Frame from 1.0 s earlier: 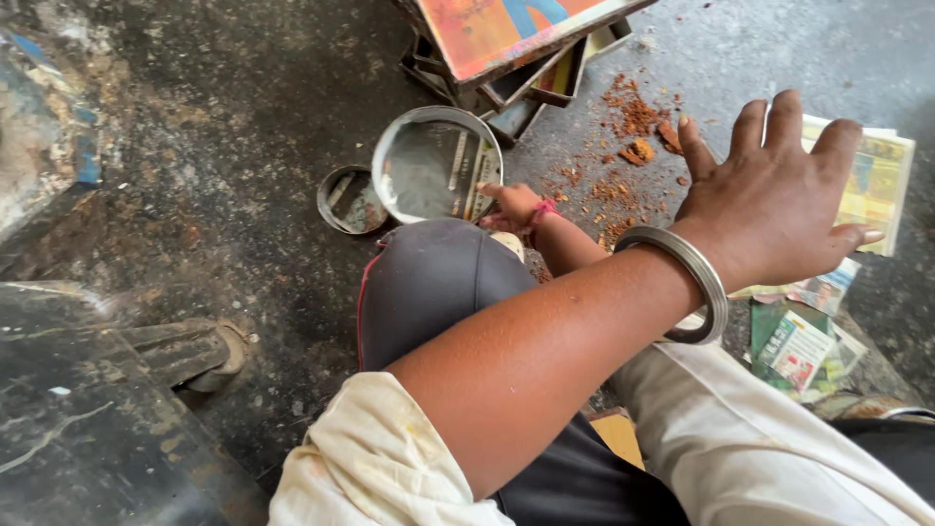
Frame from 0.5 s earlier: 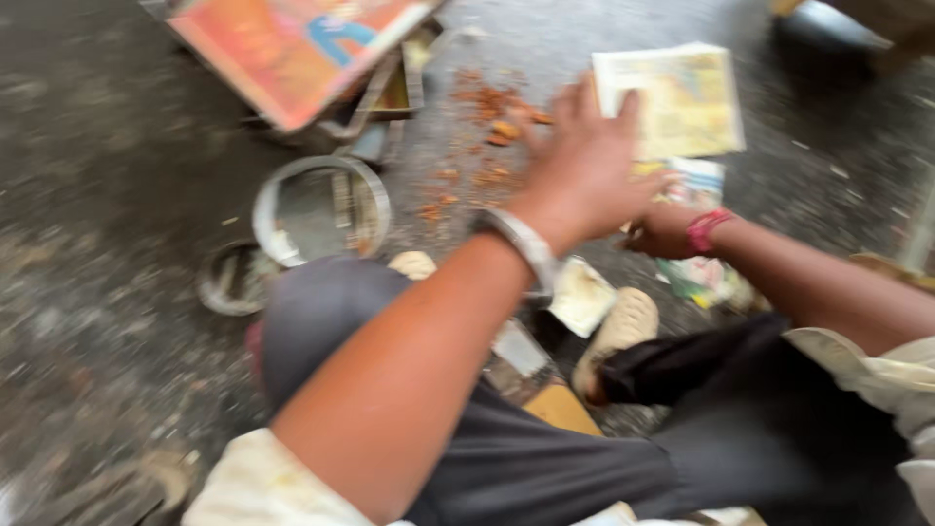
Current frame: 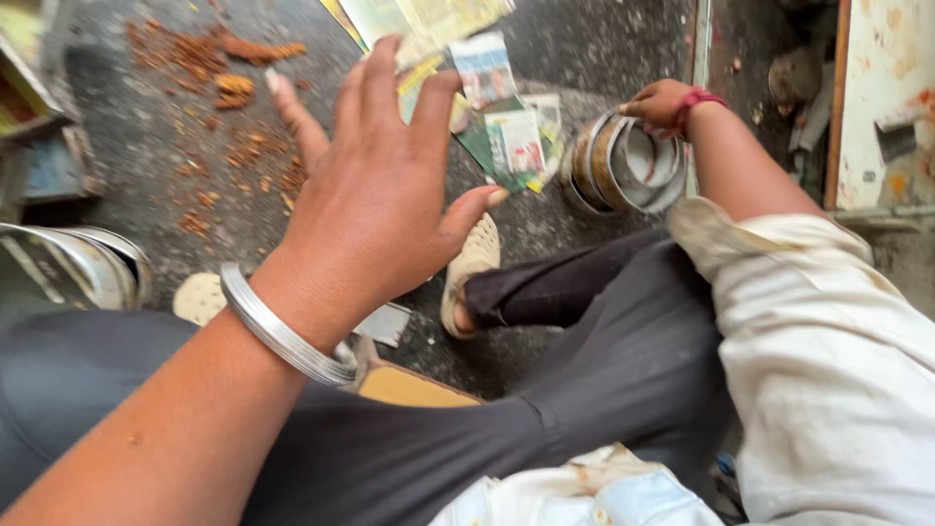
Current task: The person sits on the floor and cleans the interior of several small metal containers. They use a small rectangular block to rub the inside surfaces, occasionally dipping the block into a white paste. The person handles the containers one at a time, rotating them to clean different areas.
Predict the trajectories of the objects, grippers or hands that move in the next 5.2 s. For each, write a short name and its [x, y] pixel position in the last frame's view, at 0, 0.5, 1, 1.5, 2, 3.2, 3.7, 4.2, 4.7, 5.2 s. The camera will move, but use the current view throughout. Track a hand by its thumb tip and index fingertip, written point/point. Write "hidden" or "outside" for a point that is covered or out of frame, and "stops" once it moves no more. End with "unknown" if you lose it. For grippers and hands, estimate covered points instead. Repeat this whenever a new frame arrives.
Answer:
small round metal tin with rusty sides: [646, 156] [643, 146] outside [445, 60] hidden hidden hidden hidden [473, 83] [439, 5]
left hand: [483, 199]/[439, 85] [459, 198]/[418, 92] [263, 28]/[396, 88] outside/[159, 77] outside/[243, 159] [40, 315]/[296, 183] [14, 343]/[274, 182] outside/[257, 146] outside [361, 59]/[314, 51]
right hand: [621, 110]/[629, 112] [599, 165]/[611, 163] [652, 24]/[663, 21] [470, 76]/[480, 64] [460, 99]/[464, 71] unknown

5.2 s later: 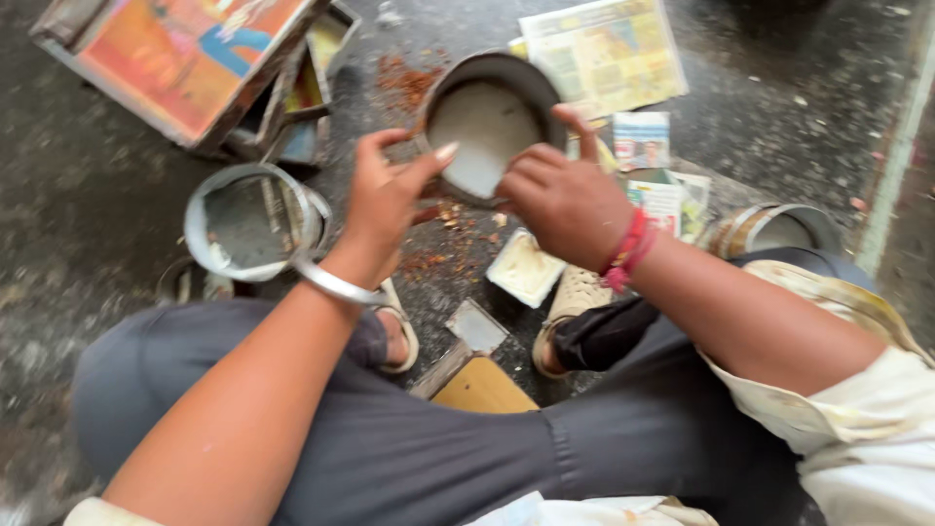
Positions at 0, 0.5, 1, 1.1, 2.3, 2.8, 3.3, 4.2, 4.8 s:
small round metal tin with rusty sides: [489, 127] [506, 132] [536, 178] [535, 186] [515, 164] [517, 161] [487, 148] [387, 104] [419, 128]
left hand: [436, 156]/[412, 146] [467, 158]/[435, 129] [496, 176]/[461, 139] [496, 179]/[461, 142] [481, 163]/[462, 147] [482, 153]/[456, 128] unknown
right hand: [508, 202]/[511, 198] [606, 127]/[647, 67] [652, 121]/[703, 78] [651, 121]/[703, 77] [702, 102]/[771, 61] [720, 112]/[784, 81] [716, 115]/[780, 80] [791, 50]/[843, 13] unknown

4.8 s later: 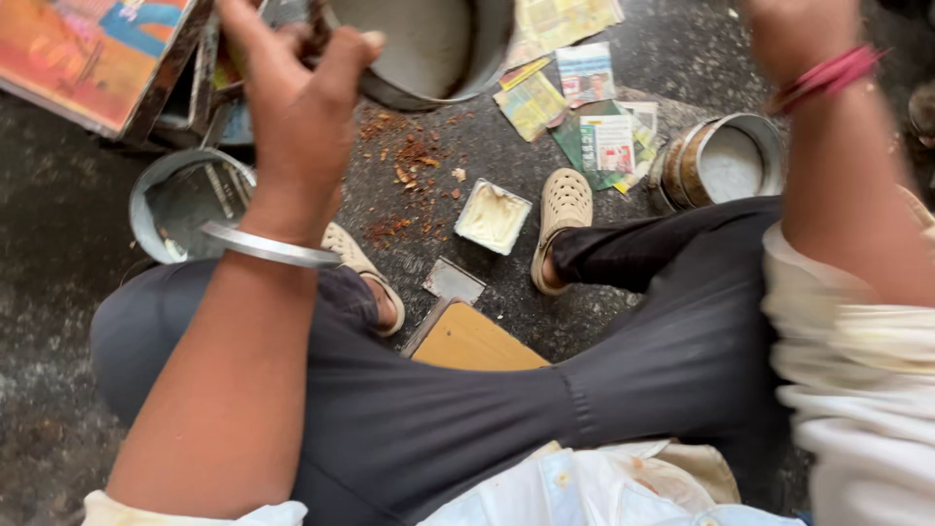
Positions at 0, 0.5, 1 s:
small round metal tin with rusty sides: [416, 37] [441, 131] [406, 127]
left hand: [359, 35]/[309, 2] [430, 109]/[393, 93] [403, 123]/[368, 93]

